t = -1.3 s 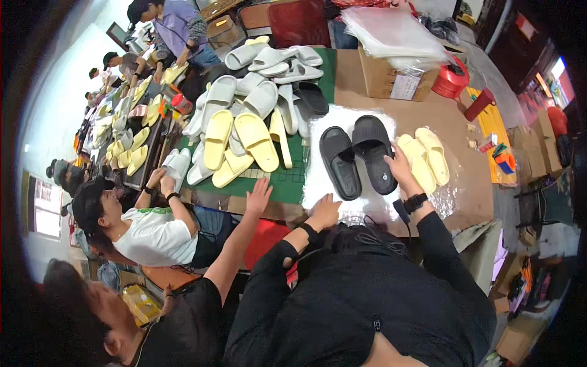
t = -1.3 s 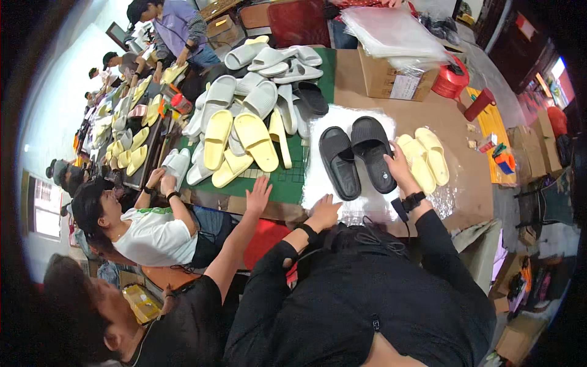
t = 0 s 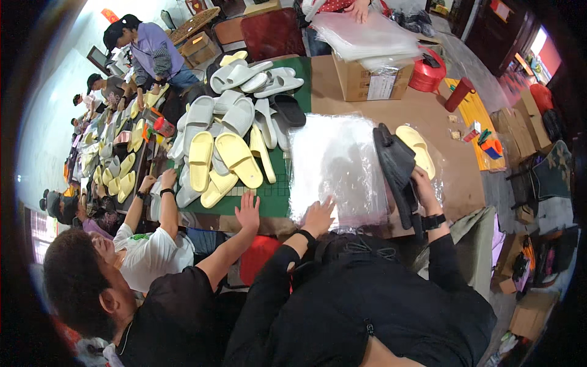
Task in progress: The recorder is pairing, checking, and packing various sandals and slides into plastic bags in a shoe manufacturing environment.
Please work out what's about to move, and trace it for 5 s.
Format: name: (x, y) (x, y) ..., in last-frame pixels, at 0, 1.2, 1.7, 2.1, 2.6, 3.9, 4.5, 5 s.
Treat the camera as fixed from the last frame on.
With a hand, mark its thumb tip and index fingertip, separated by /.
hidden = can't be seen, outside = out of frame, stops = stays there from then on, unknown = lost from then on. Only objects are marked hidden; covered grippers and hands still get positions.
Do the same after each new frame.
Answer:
pair of black slides: (397, 172) (391, 214) (382, 218) (378, 220) (382, 222) (385, 195) (386, 196) (373, 186)
left hand: (333, 219)/(336, 202) (333, 197)/(333, 192) (332, 208)/(331, 191) (325, 210)/(324, 192) (324, 209)/(322, 191) (334, 170)/(335, 165) (348, 184)/(349, 179) (357, 195)/(361, 188)
right hand: (410, 172)/(403, 167) (406, 212)/(398, 209) (403, 217)/(392, 214) (396, 219)/(385, 217) (399, 219)/(389, 217) (392, 199)/(392, 197) (388, 194)/(393, 195) (378, 194)/(381, 189)

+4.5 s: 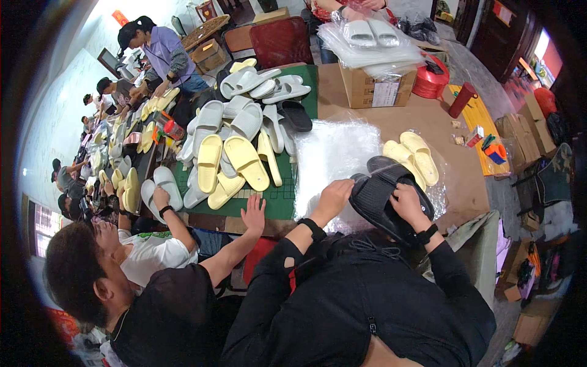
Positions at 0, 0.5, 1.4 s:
pair of black slides: (389, 199) (377, 190) (356, 170)
left hand: (352, 187)/(353, 182) (361, 198)/(365, 191) (353, 222)/(360, 215)
right hand: (391, 197)/(396, 199) (382, 198)/(384, 193) (356, 181)/(360, 171)

